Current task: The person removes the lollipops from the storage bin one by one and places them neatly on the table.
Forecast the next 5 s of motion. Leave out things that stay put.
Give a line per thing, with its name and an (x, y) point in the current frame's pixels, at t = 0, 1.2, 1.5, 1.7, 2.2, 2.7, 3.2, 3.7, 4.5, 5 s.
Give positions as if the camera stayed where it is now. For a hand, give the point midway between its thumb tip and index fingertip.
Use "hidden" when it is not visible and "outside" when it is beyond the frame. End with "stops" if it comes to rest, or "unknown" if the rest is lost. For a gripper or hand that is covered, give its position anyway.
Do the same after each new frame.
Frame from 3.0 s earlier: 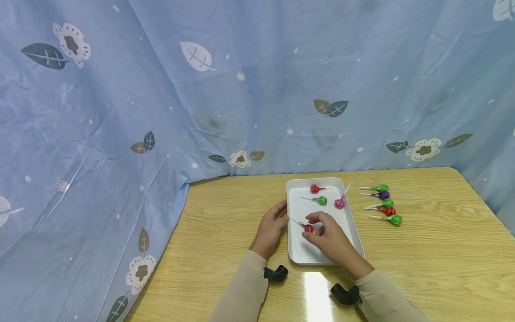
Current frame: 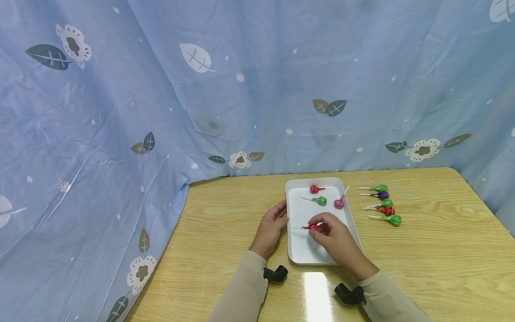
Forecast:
red lollipop: (311, 228) (328, 224) (334, 222) (339, 221) (355, 219) (368, 220) (376, 220) (385, 220) (392, 226) (393, 226)
right hand: (312, 229) (329, 226) (335, 224) (341, 222) (357, 218) (370, 217) (378, 219) (389, 220) (397, 225) (399, 226)

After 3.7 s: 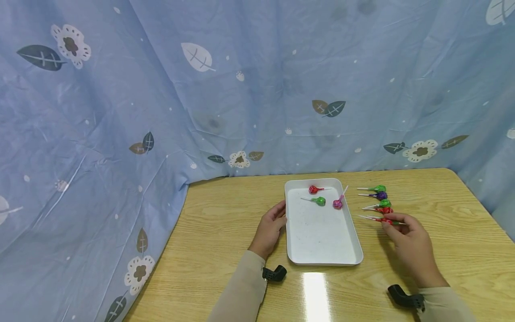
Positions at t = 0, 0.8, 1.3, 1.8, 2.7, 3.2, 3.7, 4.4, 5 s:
right hand: (388, 220) (396, 225) (398, 226) (398, 226) (401, 224) (401, 221) (388, 220) (365, 223) (351, 219)

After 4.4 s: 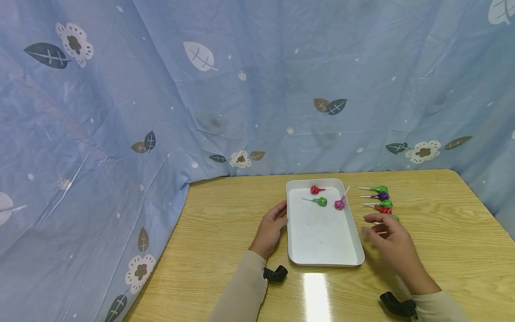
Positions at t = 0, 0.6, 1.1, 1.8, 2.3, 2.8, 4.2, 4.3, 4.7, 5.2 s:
right hand: (367, 224) (353, 219) (344, 212) (337, 203) (332, 201) (328, 197) (318, 205) (318, 206) stops

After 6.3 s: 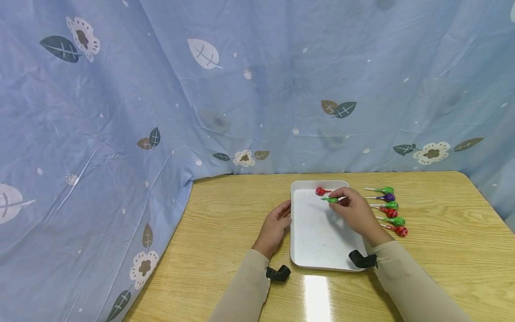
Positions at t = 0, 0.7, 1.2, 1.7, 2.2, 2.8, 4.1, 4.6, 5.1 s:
green lollipop: (332, 200) (345, 199) (351, 201) (359, 210) (364, 217) (373, 228) (394, 240) (398, 241) (399, 239)
right hand: (332, 202) (346, 201) (352, 203) (359, 210) (365, 220) (374, 229) (400, 242) (404, 240) (407, 238)

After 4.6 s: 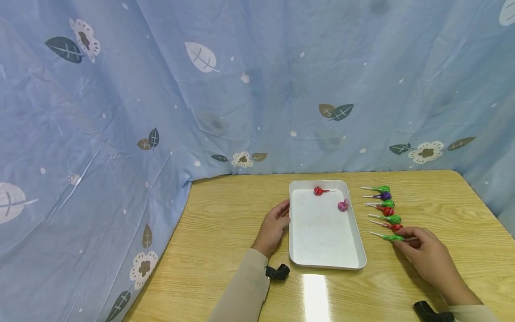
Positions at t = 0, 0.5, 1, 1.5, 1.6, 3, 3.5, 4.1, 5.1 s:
right hand: (400, 238) (403, 235) (403, 235) (405, 230) (404, 229) (366, 205) (354, 196) (341, 195) (330, 200)

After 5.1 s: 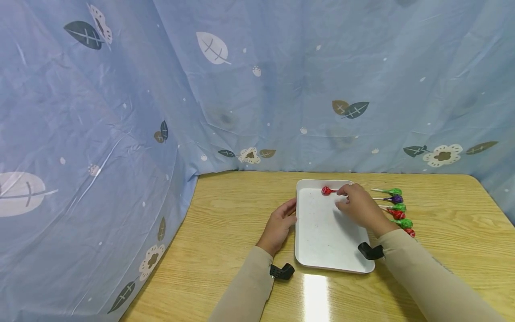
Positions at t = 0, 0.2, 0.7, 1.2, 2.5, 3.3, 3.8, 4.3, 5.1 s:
pink lollipop: hidden hidden hidden (339, 203) (334, 208) (333, 213) (334, 209) (334, 206) (340, 209)
right hand: (340, 201) (341, 201) (335, 203) (334, 204) (331, 213) (334, 218) (331, 214) (333, 210) (340, 212)

